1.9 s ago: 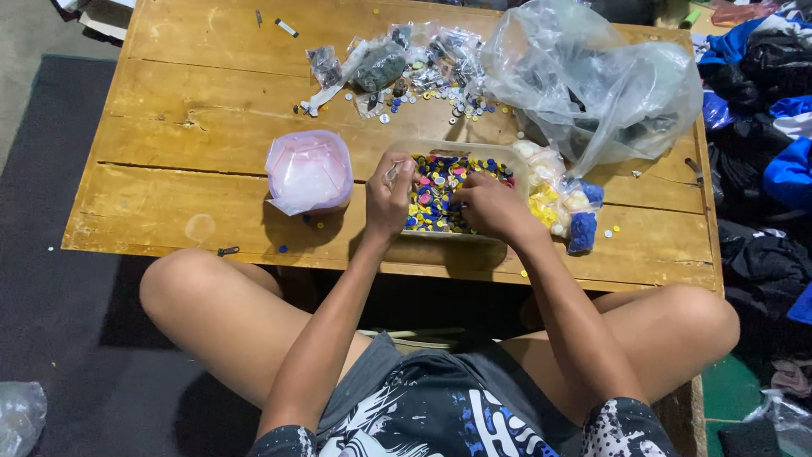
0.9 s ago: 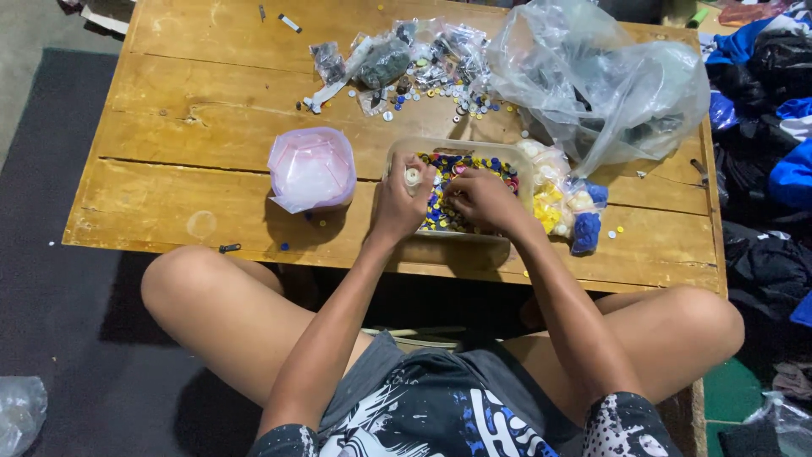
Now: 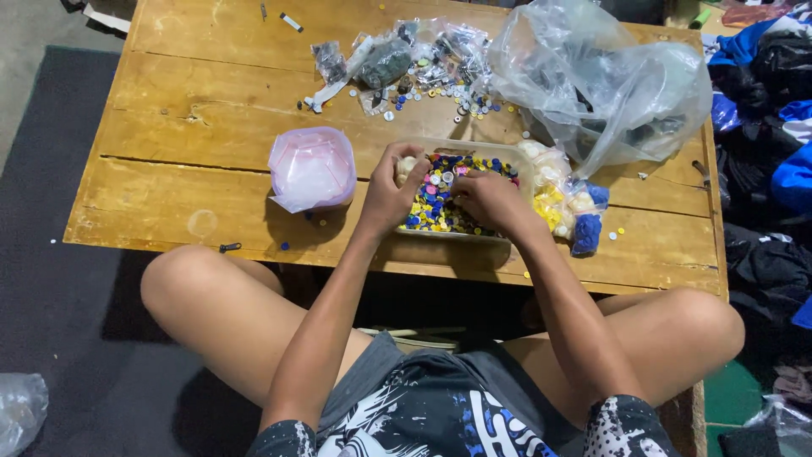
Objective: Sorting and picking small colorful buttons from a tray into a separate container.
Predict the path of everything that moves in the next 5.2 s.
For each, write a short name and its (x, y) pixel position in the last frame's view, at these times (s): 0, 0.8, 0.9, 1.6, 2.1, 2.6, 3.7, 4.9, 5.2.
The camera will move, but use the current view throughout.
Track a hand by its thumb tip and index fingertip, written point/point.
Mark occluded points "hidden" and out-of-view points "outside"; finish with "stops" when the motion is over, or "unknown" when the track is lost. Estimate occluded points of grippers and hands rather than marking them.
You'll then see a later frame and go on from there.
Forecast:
small clear bag of cream buttons: (406, 166) (386, 157) (394, 160) (414, 172) stops
left hand: (429, 161)/(420, 153) (409, 153)/(398, 139) (414, 158)/(406, 145) (433, 173)/(427, 157) (434, 176)/(430, 161) (435, 172)/(430, 160) stops
right hand: (457, 203)/(453, 195) (439, 203)/(424, 195) (450, 208)/(438, 200) (482, 187)/(467, 171) (479, 178)/(475, 182) (495, 183)/(488, 181) (460, 218)/(460, 193) (464, 213)/(466, 186) (480, 185)/(467, 169)

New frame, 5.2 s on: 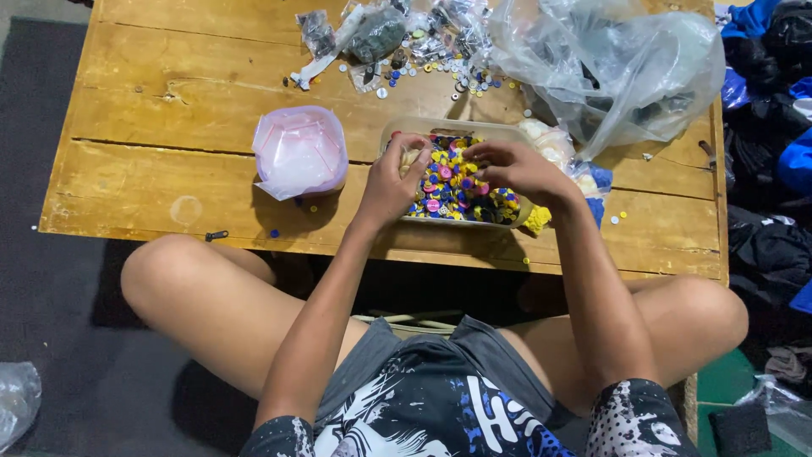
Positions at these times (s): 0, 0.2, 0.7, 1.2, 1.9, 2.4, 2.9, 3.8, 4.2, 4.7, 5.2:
small clear bag of cream buttons: (410, 159) (410, 159) (410, 159) (414, 163) (426, 177) (433, 183) (407, 161) (412, 163) (409, 164) (412, 168) (422, 167)
left hand: (426, 152)/(426, 143) (426, 152)/(426, 143) (425, 152)/(425, 143) (433, 157)/(433, 149) (448, 177)/(447, 161) (443, 197)/(447, 171) (426, 146)/(422, 155) (429, 157)/(433, 156) (425, 160)/(432, 163) (435, 164)/(431, 164) (430, 188)/(430, 149)
right hand: (479, 171)/(466, 153) (478, 177)/(466, 156) (488, 166)/(476, 149) (476, 159)/(468, 152) (468, 157)/(458, 143) (452, 168)/(445, 155) (471, 152)/(465, 143) (486, 162)/(482, 158) (492, 161)/(486, 150) (485, 166)/(486, 143) (478, 157)/(463, 148)

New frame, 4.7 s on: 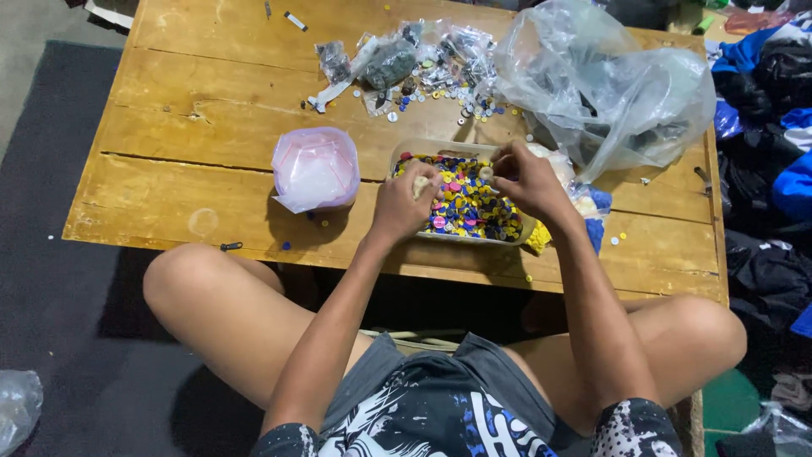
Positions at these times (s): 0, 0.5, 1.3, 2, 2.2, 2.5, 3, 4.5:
small clear bag of cream buttons: (420, 184) (430, 183) (441, 191) (446, 189) (444, 189) (447, 192) (451, 193) (456, 184)
left hand: (442, 181)/(439, 181) (437, 203)/(437, 167) (452, 210)/(454, 169) (460, 211)/(457, 181) (448, 216)/(452, 187) (459, 203)/(464, 185) (463, 206)/(462, 185) (450, 205)/(461, 185)
right hand: (489, 184)/(490, 163) (483, 175)/(469, 167) (457, 190)/(449, 181) (463, 188)/(461, 178) (457, 197)/(449, 184) (463, 193)/(453, 184) (469, 192)/(463, 188) (469, 186)/(470, 179)

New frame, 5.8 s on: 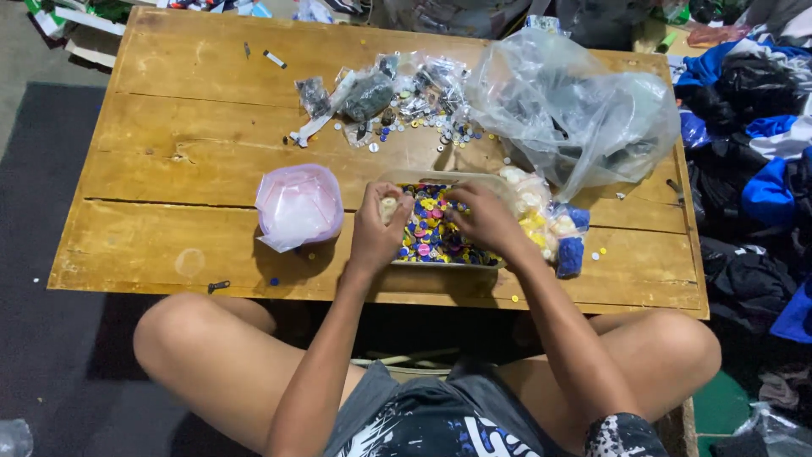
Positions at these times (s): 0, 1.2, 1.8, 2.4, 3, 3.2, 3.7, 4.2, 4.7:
small clear bag of cream buttons: (388, 207) (399, 211) stops
left hand: (412, 201)/(398, 197) (419, 206)/(409, 203) (423, 207)/(413, 205) (421, 205)/(409, 202) stops
right hand: (448, 214)/(442, 199) (461, 216)/(460, 209) (452, 227)/(449, 216) (482, 209)/(463, 192) (470, 215)/(463, 209) (473, 212)/(470, 206) (442, 220)/(439, 205) (482, 202)/(474, 191) (485, 212)/(479, 212)

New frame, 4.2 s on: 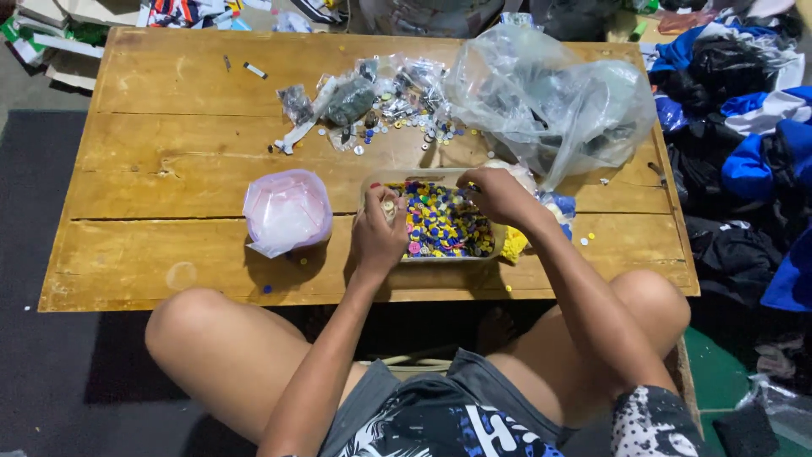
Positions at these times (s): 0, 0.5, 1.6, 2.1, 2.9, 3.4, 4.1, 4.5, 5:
right hand: (469, 196)/(460, 186) (472, 206)/(467, 207) (446, 195)/(443, 189) (461, 203)/(458, 202) (444, 208)/(441, 203) (440, 207)/(440, 203) (453, 157)/(455, 152) (465, 155)/(459, 146) (447, 224)/(444, 203)

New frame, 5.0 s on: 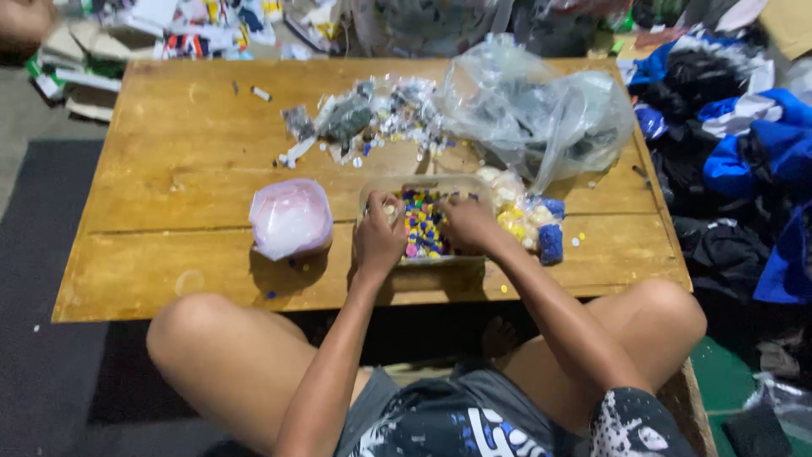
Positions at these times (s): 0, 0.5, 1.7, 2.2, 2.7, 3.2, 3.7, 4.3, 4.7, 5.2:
small clear bag of cream buttons: (390, 211) (384, 211) (354, 194) (370, 197) (372, 185) (384, 175) (391, 176) (388, 180) (372, 175) (361, 178)
left hand: (403, 205)/(396, 204) (395, 203)/(387, 201) (364, 181)/(359, 183) (387, 203)/(368, 183) (394, 181)/(377, 168) (400, 163)/(392, 158) (406, 164)/(403, 166) (405, 170)/(402, 170) (384, 163)/(383, 169) (375, 165)/(375, 169)
right hand: (442, 227)/(438, 208) (446, 212)/(446, 210) (423, 212)/(425, 209) (418, 189)/(409, 186) (394, 231)/(398, 210) (423, 226)/(417, 216) (435, 201)/(420, 190) (447, 199)/(436, 196) (413, 212)/(404, 209) (425, 229)/(422, 225)

